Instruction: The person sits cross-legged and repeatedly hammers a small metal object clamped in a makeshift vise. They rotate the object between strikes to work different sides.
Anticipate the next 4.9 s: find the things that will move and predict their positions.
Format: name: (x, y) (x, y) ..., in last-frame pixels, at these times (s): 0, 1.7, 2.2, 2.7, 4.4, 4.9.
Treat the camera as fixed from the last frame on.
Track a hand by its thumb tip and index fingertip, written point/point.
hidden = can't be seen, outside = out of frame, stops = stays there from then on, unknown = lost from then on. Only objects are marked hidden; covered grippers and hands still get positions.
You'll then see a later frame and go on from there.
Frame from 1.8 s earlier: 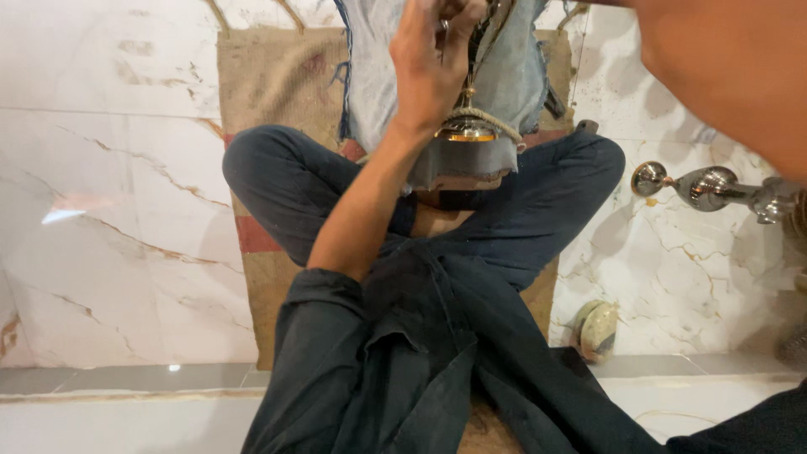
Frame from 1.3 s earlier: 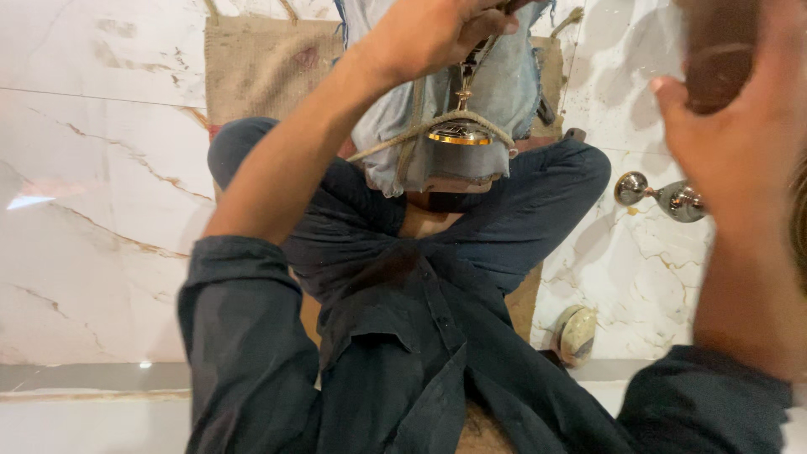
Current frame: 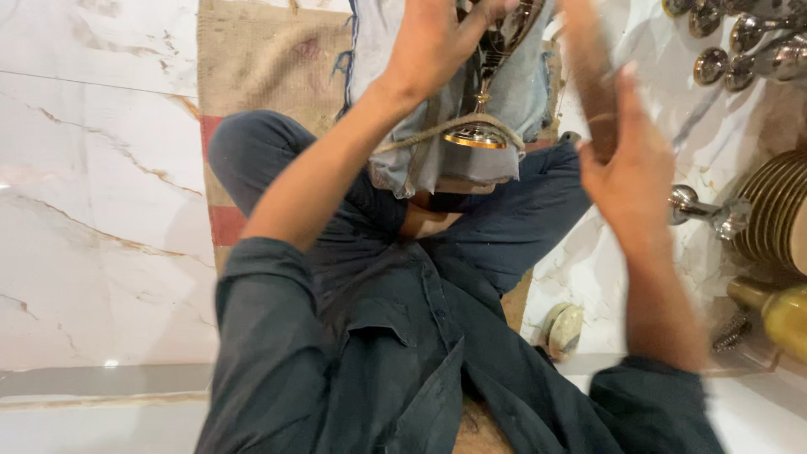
wooden striking stick: (590, 69) (609, 142) (562, 169) (591, 113) (521, 144) (596, 149)
right hand: (593, 142)/(638, 67) (548, 162)/(619, 133) (498, 191)/(538, 161) (560, 148)/(623, 98) (511, 165)/(540, 127) (556, 167)/(615, 122)

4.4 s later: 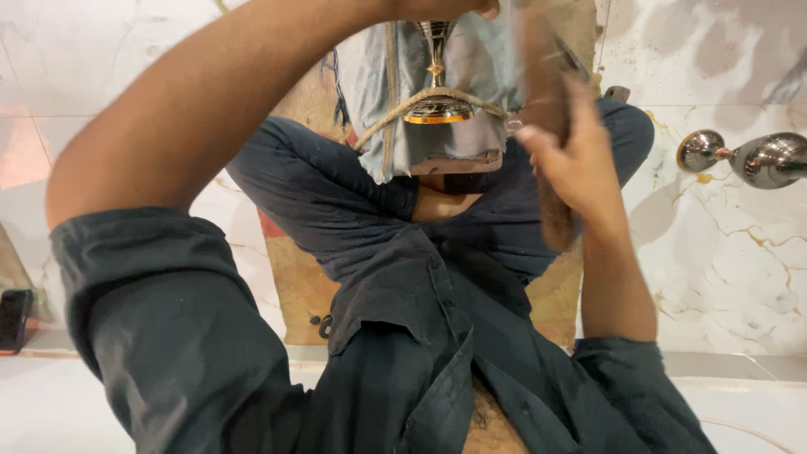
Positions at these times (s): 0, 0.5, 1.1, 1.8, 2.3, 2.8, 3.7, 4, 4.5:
wooden striking stick: (545, 107) (626, 98) (604, 9) (654, 9) (673, 51) (564, 97) (564, 17) (714, 13) outside
small engraving chisel: hidden hidden (394, 10) hidden hidden hidden outside outside hidden
dark metal vase with gold rim: hidden hidden (439, 46) (437, 59) (430, 53) (433, 26) (454, 39) (463, 43) (458, 31)
right hand: (533, 134)/(569, 82) (575, 128)/(649, 59) (625, 42)/outside (669, 44)/outside (616, 76)/(666, 12) (495, 151)/(557, 90) (597, 81)/outside (673, 64)/outside (752, 20)/outside

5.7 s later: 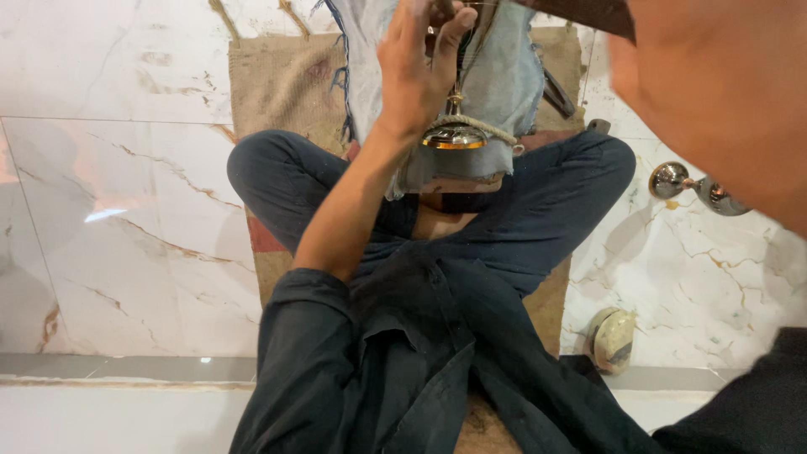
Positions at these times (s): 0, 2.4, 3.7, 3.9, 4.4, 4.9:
wooden striking stick: (583, 13) hidden (586, 6) (615, 12) (698, 27) (668, 86)
small engraving chisel: (439, 13) hidden (429, 2) outside outside outside
right hand: (650, 61)/(662, 29) (703, 65)/(729, 33) (640, 77)/(663, 33) (661, 78)/(687, 30) (683, 72)/(707, 15) (574, 113)/(663, 71)

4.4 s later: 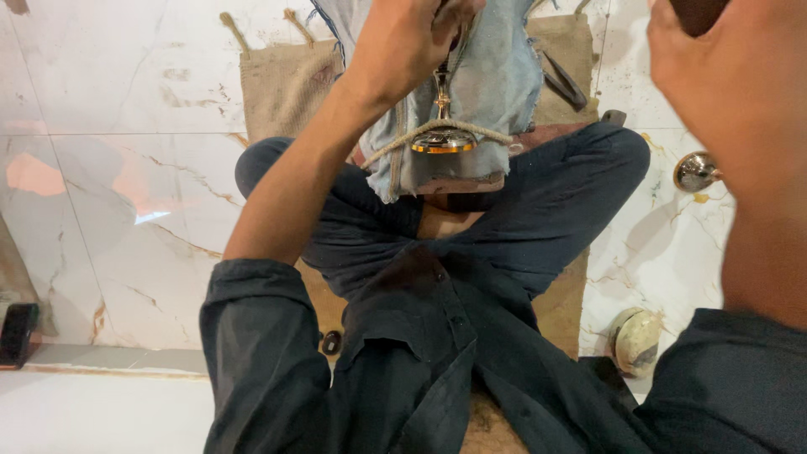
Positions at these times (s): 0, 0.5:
wooden striking stick: (697, 14) (674, 76)
left hand: (469, 4)/outside (488, 13)/(485, 3)
right hand: (685, 62)/(705, 2) (576, 109)/(669, 60)

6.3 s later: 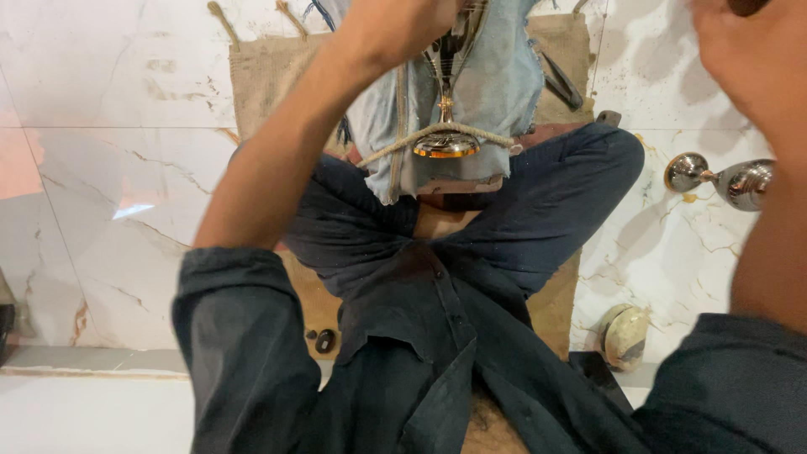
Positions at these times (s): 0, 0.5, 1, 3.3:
wooden striking stick: (746, 6) (651, 38) (566, 76) (612, 68)
right hand: (701, 45)/(725, 6) (646, 74)/(710, 6) (531, 139)/(592, 69) (598, 110)/(636, 41)

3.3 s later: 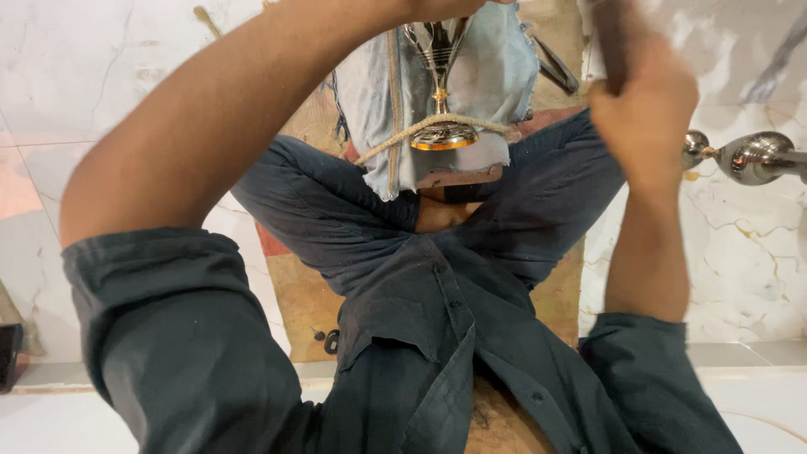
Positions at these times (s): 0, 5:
wooden striking stick: (612, 44) (595, 71)
right hand: (598, 89)/(635, 13) (579, 120)/(662, 71)

